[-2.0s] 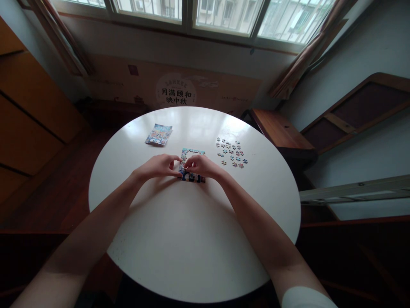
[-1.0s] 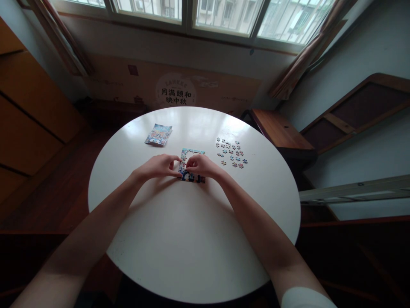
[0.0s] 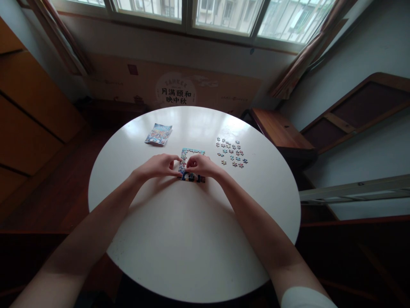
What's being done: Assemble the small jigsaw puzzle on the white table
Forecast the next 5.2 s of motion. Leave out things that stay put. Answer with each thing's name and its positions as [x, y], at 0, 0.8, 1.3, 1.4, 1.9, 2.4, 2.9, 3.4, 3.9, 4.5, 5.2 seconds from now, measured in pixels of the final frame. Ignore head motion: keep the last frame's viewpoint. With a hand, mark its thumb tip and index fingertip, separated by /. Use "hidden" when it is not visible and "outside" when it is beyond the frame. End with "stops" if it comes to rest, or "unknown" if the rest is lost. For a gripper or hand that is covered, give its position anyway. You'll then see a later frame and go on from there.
dark blue jigsaw piece: [245, 161] [245, 161] [245, 161] [245, 161] [245, 161] [245, 161] [245, 161] [245, 161] [245, 161] [246, 161] [222, 160]
right hand: [186, 170]/[188, 170] [190, 165]/[189, 167] [206, 150]/[206, 153] [206, 151]/[205, 153] [201, 154]/[198, 155] [201, 154]/[198, 155] [201, 154]/[198, 156] [204, 161]/[205, 161] [202, 182]/[208, 183] [248, 160]/[248, 157] [224, 160]/[225, 159]

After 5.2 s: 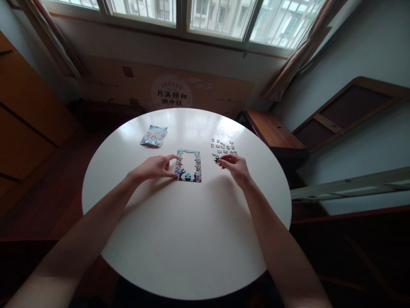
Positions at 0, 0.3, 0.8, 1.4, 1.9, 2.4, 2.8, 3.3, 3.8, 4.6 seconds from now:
dark blue jigsaw piece: [217, 160] [203, 169] [204, 169] [207, 169] [199, 159] [195, 167] [194, 170] stops
right hand: [218, 160]/[220, 159] [204, 168]/[205, 166] [205, 168]/[204, 166] [207, 169]/[206, 165] [198, 160]/[197, 157] [196, 166]/[194, 166] [194, 169]/[193, 169] [194, 170]/[192, 170] [197, 166]/[195, 166] [196, 171]/[193, 173]

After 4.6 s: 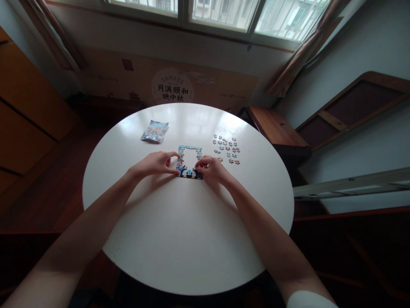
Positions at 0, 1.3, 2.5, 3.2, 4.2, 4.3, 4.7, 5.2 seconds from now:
blue patterned jigsaw piece: [224, 140] [224, 140] [224, 140] [224, 140] [225, 140] [225, 140] [225, 139] [206, 145]
left hand: [180, 174]/[180, 159] [180, 173]/[181, 158] [178, 164]/[170, 166] stops
right hand: [198, 168]/[195, 170] [202, 173]/[209, 174] [206, 173]/[210, 174] [205, 173]/[209, 173] [224, 140]/[225, 139] [224, 140]/[225, 139] [224, 141]/[226, 138] [206, 144]/[210, 143]

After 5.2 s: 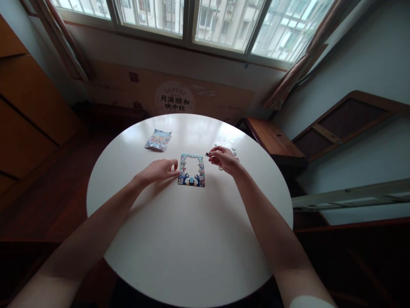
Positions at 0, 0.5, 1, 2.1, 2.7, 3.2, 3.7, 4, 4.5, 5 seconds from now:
blue patterned jigsaw piece: [208, 155] [201, 165] [192, 173] [191, 175] stops
left hand: [181, 173]/[174, 172] [181, 173]/[174, 171] [185, 175]/[186, 168] [185, 182]/[187, 180] [184, 182]/[186, 181] [183, 179]/[184, 180] [183, 180]/[184, 180] [183, 179]/[184, 180] [184, 180]/[184, 180] [183, 173]/[182, 165]
right hand: [207, 154]/[211, 152] [202, 164]/[202, 163] [195, 173]/[193, 173] [193, 175]/[191, 176] [203, 168]/[200, 169] [203, 168]/[200, 169] [197, 177]/[189, 178] [199, 175]/[190, 178] [200, 176]/[192, 179] [202, 174]/[199, 177]

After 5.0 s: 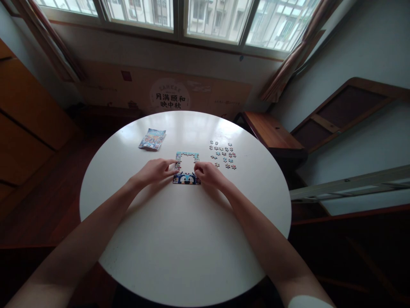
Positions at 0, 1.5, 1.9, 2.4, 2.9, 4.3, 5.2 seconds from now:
teal and blue jigsaw piece: [214, 157] [214, 157] [214, 158] [213, 157] [191, 169] [191, 173] [190, 173]
left hand: [179, 172]/[178, 164] [176, 167]/[176, 161] [176, 167]/[176, 163] [177, 168]/[176, 166] [181, 178]/[183, 169] [183, 185]/[185, 180] [183, 185]/[185, 181]
right hand: [198, 171]/[195, 175] [217, 155]/[213, 153] [216, 156]/[215, 155] [215, 157]/[215, 157] [194, 168]/[194, 168] [196, 170]/[194, 170] [198, 173]/[192, 175]

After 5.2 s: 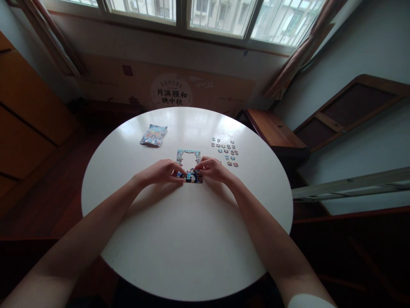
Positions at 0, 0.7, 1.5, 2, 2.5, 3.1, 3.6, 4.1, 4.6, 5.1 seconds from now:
reddish jigsaw piece: [236, 152] [236, 152] [236, 152] [236, 152] [235, 152] [234, 152] [232, 144] [183, 161] [182, 167] [182, 168]
left hand: [185, 182]/[187, 177] [185, 182]/[187, 177] [177, 165]/[167, 170] [177, 167]/[168, 171] [177, 167]/[168, 171] [179, 167]/[168, 170] [180, 167]/[169, 170] [179, 166]/[170, 169] [179, 171]/[170, 170] [179, 172]/[169, 170]
right hand: [200, 170]/[194, 172] [198, 171]/[190, 172] [200, 170]/[193, 171] [200, 170]/[192, 172] [234, 148]/[233, 146] [232, 152]/[232, 150] [227, 148]/[228, 146] [186, 160]/[183, 160] [185, 166]/[183, 167] [183, 166]/[183, 167]

